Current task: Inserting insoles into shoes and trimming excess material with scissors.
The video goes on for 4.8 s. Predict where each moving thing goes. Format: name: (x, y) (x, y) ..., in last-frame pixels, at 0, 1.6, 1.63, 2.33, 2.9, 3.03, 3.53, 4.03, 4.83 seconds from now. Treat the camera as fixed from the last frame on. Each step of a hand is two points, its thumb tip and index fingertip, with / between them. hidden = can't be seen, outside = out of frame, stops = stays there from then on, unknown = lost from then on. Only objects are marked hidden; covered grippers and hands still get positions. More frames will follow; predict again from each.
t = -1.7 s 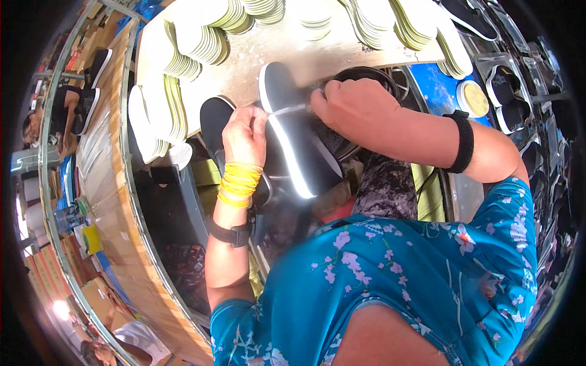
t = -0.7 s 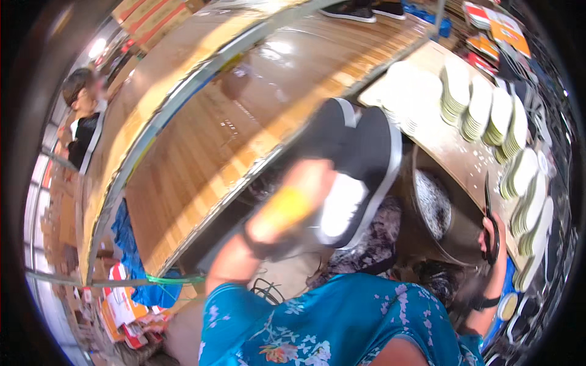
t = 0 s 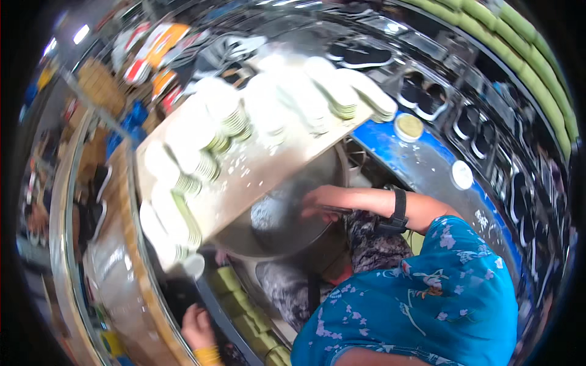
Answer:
black-handled scissors: (325, 210) (301, 217) (296, 246) (304, 242) (317, 217) (315, 219) (339, 231) (326, 245) (315, 257)
pair of black slip-on shoes: (361, 54) (284, 146) (281, 172) (261, 220) (264, 267) (272, 270) (266, 266) (230, 266) (241, 265)
left hand: (201, 320)/(196, 312) (269, 226)/(280, 218) (258, 226)/(276, 215) (270, 233)/(263, 244) (246, 290)/(242, 276) (249, 290)/(249, 278) (245, 284)/(246, 277) (253, 287)/(260, 277) (246, 282)/(258, 270)
right hand: (308, 213)/(308, 207) (330, 181)/(308, 153) (324, 215)/(295, 200) (307, 252)/(293, 230) (326, 234)/(307, 205) (326, 236)/(305, 210) (351, 247)/(332, 223) (342, 258)/(327, 237) (330, 268)/(312, 247)

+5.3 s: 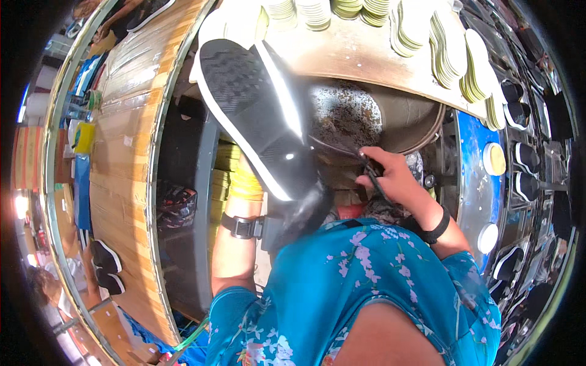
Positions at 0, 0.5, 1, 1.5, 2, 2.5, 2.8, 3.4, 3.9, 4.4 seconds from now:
black-handled scissors: (364, 164) (338, 162) (365, 159) (364, 141) (506, 92) (504, 69) (490, 76) (305, 177) (381, 149) (380, 143)
pair of black slip-on shoes: (258, 119) (238, 129) (240, 124) (99, 209) hidden hidden hidden (102, 212) stops
pair of black shoes with tan patches: (515, 104) (515, 104) (515, 104) (515, 104) (515, 104) (512, 85) (534, 83) (340, 83) (324, 109) (249, 122)
left hand: (242, 144)/(265, 136) (256, 122)/(282, 118) (246, 113)/(265, 113) (111, 200)/(108, 205) (296, 113)/(298, 110) (332, 136)/(330, 134) (333, 134)/(330, 130) (294, 90)/(317, 89) (326, 113)/(303, 117) (261, 140)/(265, 129)
right hand: (357, 185)/(359, 153) (344, 185)/(341, 153) (363, 174)/(365, 146) (352, 153)/(355, 131) (504, 96)/(509, 84) (506, 75)/(513, 70) (548, 85)/(556, 92) (347, 166)/(336, 130) (367, 155)/(374, 124) (368, 145)/(367, 124)

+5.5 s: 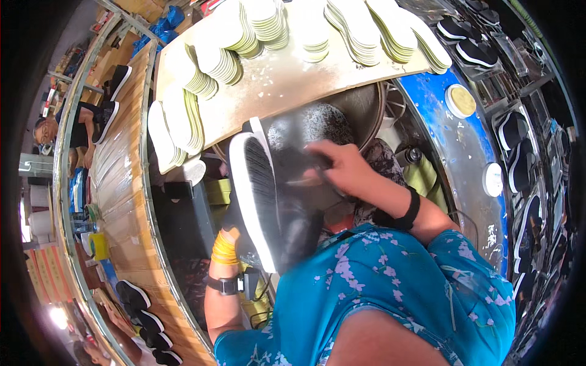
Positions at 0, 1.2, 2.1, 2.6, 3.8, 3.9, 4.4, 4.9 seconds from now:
black-handled scissors: (317, 165) (467, 149) stops
white and green insole: hidden hidden (229, 22) (174, 148) (260, 197) (265, 197) (250, 202) (277, 170)
white and green insole: hidden hidden outside (344, 49) (312, 181) (313, 181) (315, 180) (315, 161)
right hand: (311, 174)/(313, 146) (336, 160)/(326, 133) (276, 17)/(269, 15) (440, 33)/(429, 15) (340, 227)/(319, 218) (340, 227)/(319, 219) (340, 224)/(319, 217) (336, 180)/(322, 172)

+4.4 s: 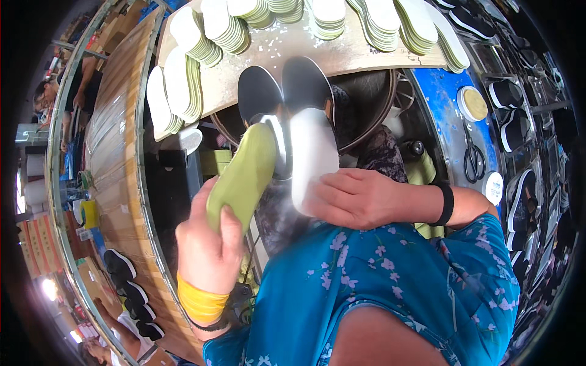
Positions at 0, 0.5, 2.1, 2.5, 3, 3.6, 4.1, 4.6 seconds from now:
pair of black shoes with tan patches: (287, 110) (289, 118) (127, 88) (103, 74) stops
pair of black slip-on shoes: (469, 16) (469, 16) (469, 16) (469, 16) outside outside (277, 93) (277, 119)
white and green insole: (243, 176) (275, 144) hidden hidden hidden hidden hidden hidden
white and green insole: (314, 159) (317, 139) hidden hidden hidden hidden hidden hidden
left hand: (230, 203)/(219, 182) (270, 170)/(275, 151) (112, 93)/(113, 96) (148, 54)/(152, 53) (288, 180)/(287, 170) (294, 163)/(288, 162) (240, 118)/(265, 111) (234, 125)/(229, 130)
right hand: (335, 209)/(314, 199) (336, 162)/(322, 152) (356, 96)/(349, 89) (412, 52)/(409, 45) outside unknown

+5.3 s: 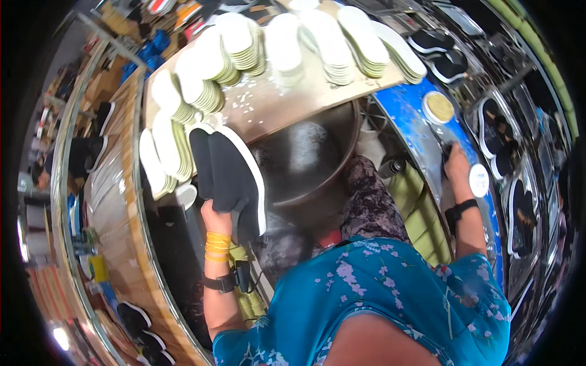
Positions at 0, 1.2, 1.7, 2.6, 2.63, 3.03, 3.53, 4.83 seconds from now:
black-handled scissors: (448, 151) (332, 200) (335, 205) (277, 228) (274, 230) (281, 215) (254, 223) (386, 6)
pair of black slip-on shoes: (229, 176) (243, 219) (229, 210) (204, 225) (203, 228) (168, 256) (134, 296) hidden
pair of black slip-on shoes: (440, 55) (440, 55) (440, 55) (440, 55) (440, 55) hidden hidden (414, 18)
left hand: (226, 194)/(226, 199) (222, 239)/(217, 235) (219, 231)/(217, 225) (207, 222)/(216, 210) (209, 221)/(218, 210) (192, 241)/(195, 240) (124, 294)/(121, 295) (272, 200)/(270, 198)
right hand: (453, 159)/(456, 144) (338, 218)/(328, 190) (337, 223)/(328, 197) (295, 239)/(280, 216) (293, 241)/(276, 218) (288, 230)/(273, 206) (258, 235)/(248, 213) (392, 10)/outside

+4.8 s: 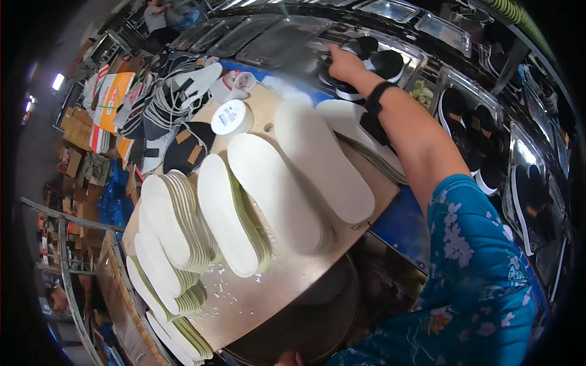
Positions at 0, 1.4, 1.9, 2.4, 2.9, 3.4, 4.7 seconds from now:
black-handled scissors: (325, 66) outside outside (340, 357) (343, 356) outside outside
pair of black slip-on shoes: (366, 64) outside outside outside outside outside hidden
left hand: (297, 353)/(294, 350) (264, 346)/(260, 351) outside outside outside outside unknown
right hand: (335, 67)/(332, 45) outside/(292, 365) outside outside/(333, 352) outside/(338, 351) outside outside

